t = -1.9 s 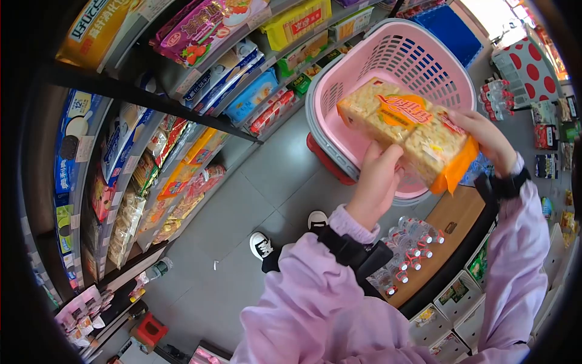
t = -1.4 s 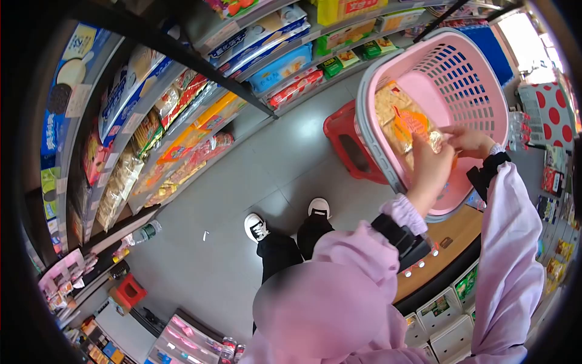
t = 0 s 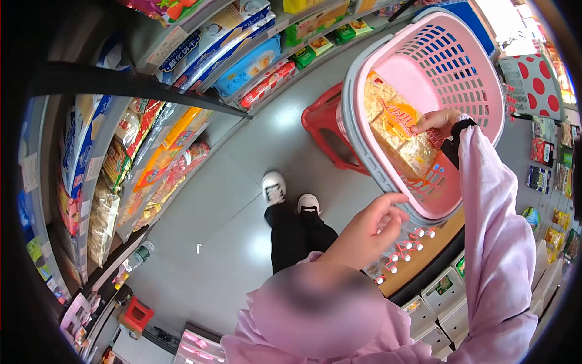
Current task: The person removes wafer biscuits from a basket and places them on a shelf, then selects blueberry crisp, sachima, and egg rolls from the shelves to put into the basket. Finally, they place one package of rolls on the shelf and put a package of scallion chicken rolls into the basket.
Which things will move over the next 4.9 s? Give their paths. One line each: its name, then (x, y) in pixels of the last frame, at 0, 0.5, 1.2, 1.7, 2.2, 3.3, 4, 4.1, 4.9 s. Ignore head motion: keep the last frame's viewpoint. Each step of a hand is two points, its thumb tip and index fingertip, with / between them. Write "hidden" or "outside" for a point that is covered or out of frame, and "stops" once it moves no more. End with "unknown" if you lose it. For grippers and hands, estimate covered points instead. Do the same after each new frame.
clear sachima pack with orange ends: (400, 123) (418, 123) (391, 122) (382, 100) (377, 108) stops
left hand: (397, 220)/(405, 200) (415, 167)/(419, 136) (401, 142)/(403, 116) (413, 131)/(415, 115) (401, 165)/(401, 139) (175, 280)/(165, 272) (133, 266)/(129, 261) (134, 261)/(130, 256) (148, 256)/(146, 250)
right hand: (412, 128)/(408, 135) (446, 121)/(445, 104) (424, 107)/(402, 90) (408, 82)/(402, 69) (381, 131)/(378, 138) (220, 294)/(206, 282) (125, 244)/(112, 240) (121, 236)/(113, 229) (116, 230)/(115, 220)

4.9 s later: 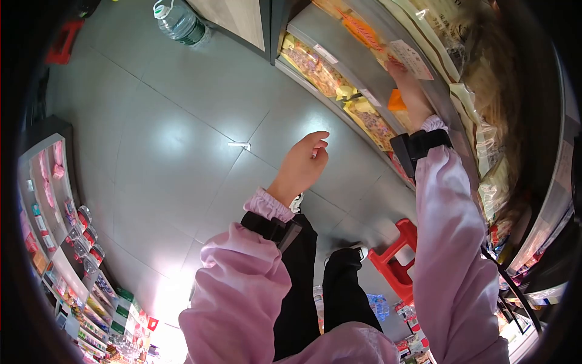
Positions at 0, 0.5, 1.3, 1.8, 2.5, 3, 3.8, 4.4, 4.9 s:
clear sachima pack with orange ends: (359, 32) (351, 45) (365, 309) (426, 346) (460, 325) (453, 301) (451, 292) stops
left hand: (320, 151)/(324, 136) (320, 156)/(324, 142) (302, 314)/(312, 260) (426, 352)/(424, 322) (464, 333)/(465, 326) (453, 310)/(453, 304) (458, 327)/(468, 317) (410, 269)/(417, 261) (423, 113)/(416, 100)
right hand: (385, 61)/(391, 54) (371, 91)/(401, 65) (402, 331)/(402, 298) (457, 341)/(447, 331) (460, 332)/(458, 327) (460, 306)/(456, 301) (460, 314)/(466, 309) (428, 293)/(436, 276) (441, 180)/(455, 171)

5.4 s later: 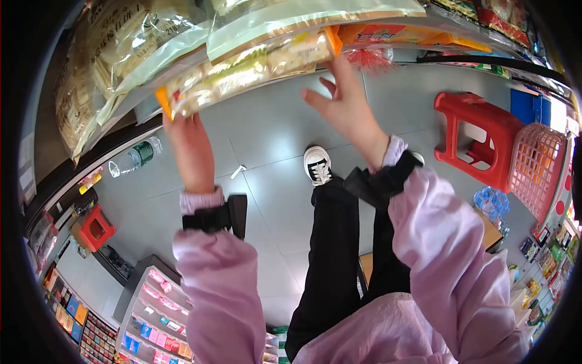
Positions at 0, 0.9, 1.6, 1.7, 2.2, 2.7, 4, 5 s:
clear sachima pack with orange ends: (247, 71) (539, 256) (575, 203) (567, 189) (560, 162) stops
clear sachima pack with orange ends: hidden hidden hidden hidden hidden hidden (318, 24) (266, 9)
orange sachima pack with red label: (387, 36) (387, 36) (387, 36) (387, 36) (387, 36) (387, 36) (368, 20) (347, 20)
left hand: (176, 113)/(173, 95) outside/(351, 342) (572, 226)/(574, 204) (570, 207)/(569, 190) (568, 185)/(567, 172) unknown
right hand: (302, 93)/(318, 50) (541, 255)/(562, 200) unknown

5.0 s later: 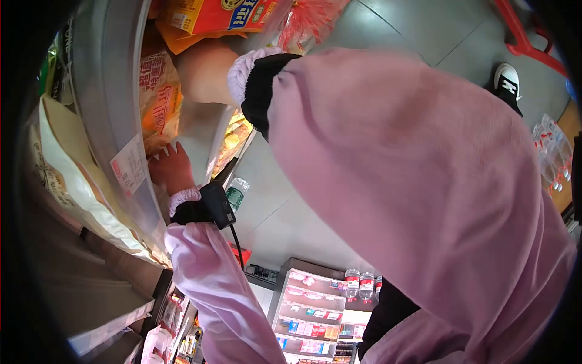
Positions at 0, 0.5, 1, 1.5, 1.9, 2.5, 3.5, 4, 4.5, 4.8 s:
clear sachima pack with orange ends: (159, 102) (176, 164) (368, 179) hidden hidden hidden hidden hidden hidden hidden
orange sachima pack with red label: (218, 14) (218, 14) (218, 14) (218, 14) (218, 14) (218, 14) (218, 14) (218, 14) (236, 2) (243, 94)
left hand: (145, 156)/(150, 144) (174, 223)/(177, 197) (314, 237)/(319, 216) unknown
right hand: (193, 76)/(180, 54) (199, 166)/(194, 148) (414, 164)/(416, 128) unknown

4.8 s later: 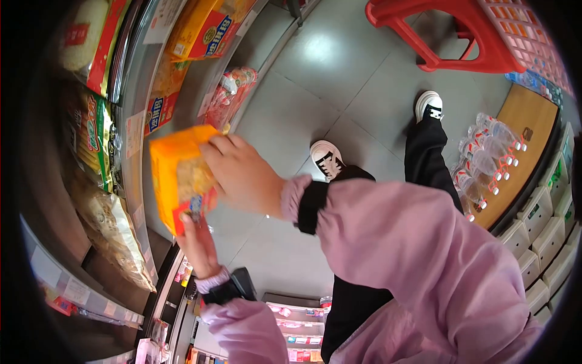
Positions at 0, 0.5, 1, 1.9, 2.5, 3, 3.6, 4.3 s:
orange sachima pack with red label: (185, 177) (471, 203) hidden hidden hidden hidden hidden hidden
left hand: (185, 216)/(178, 201) (435, 305)/(380, 280) unknown
right hand: (219, 181)/(205, 147) (552, 244)/(574, 155) unknown

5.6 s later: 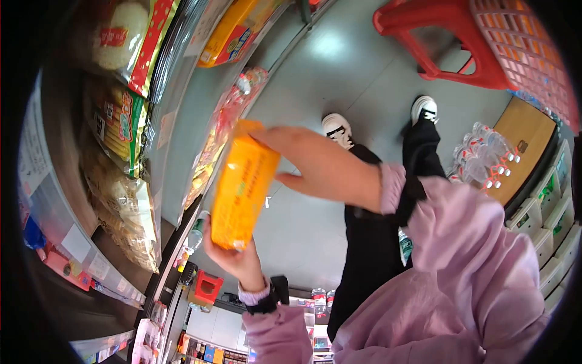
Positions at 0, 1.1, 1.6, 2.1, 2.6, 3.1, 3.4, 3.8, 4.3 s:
orange sachima pack with red label: (235, 32) (235, 32) (235, 32) (235, 32) (235, 32) (235, 32) (234, 36) (231, 69) (452, 130)

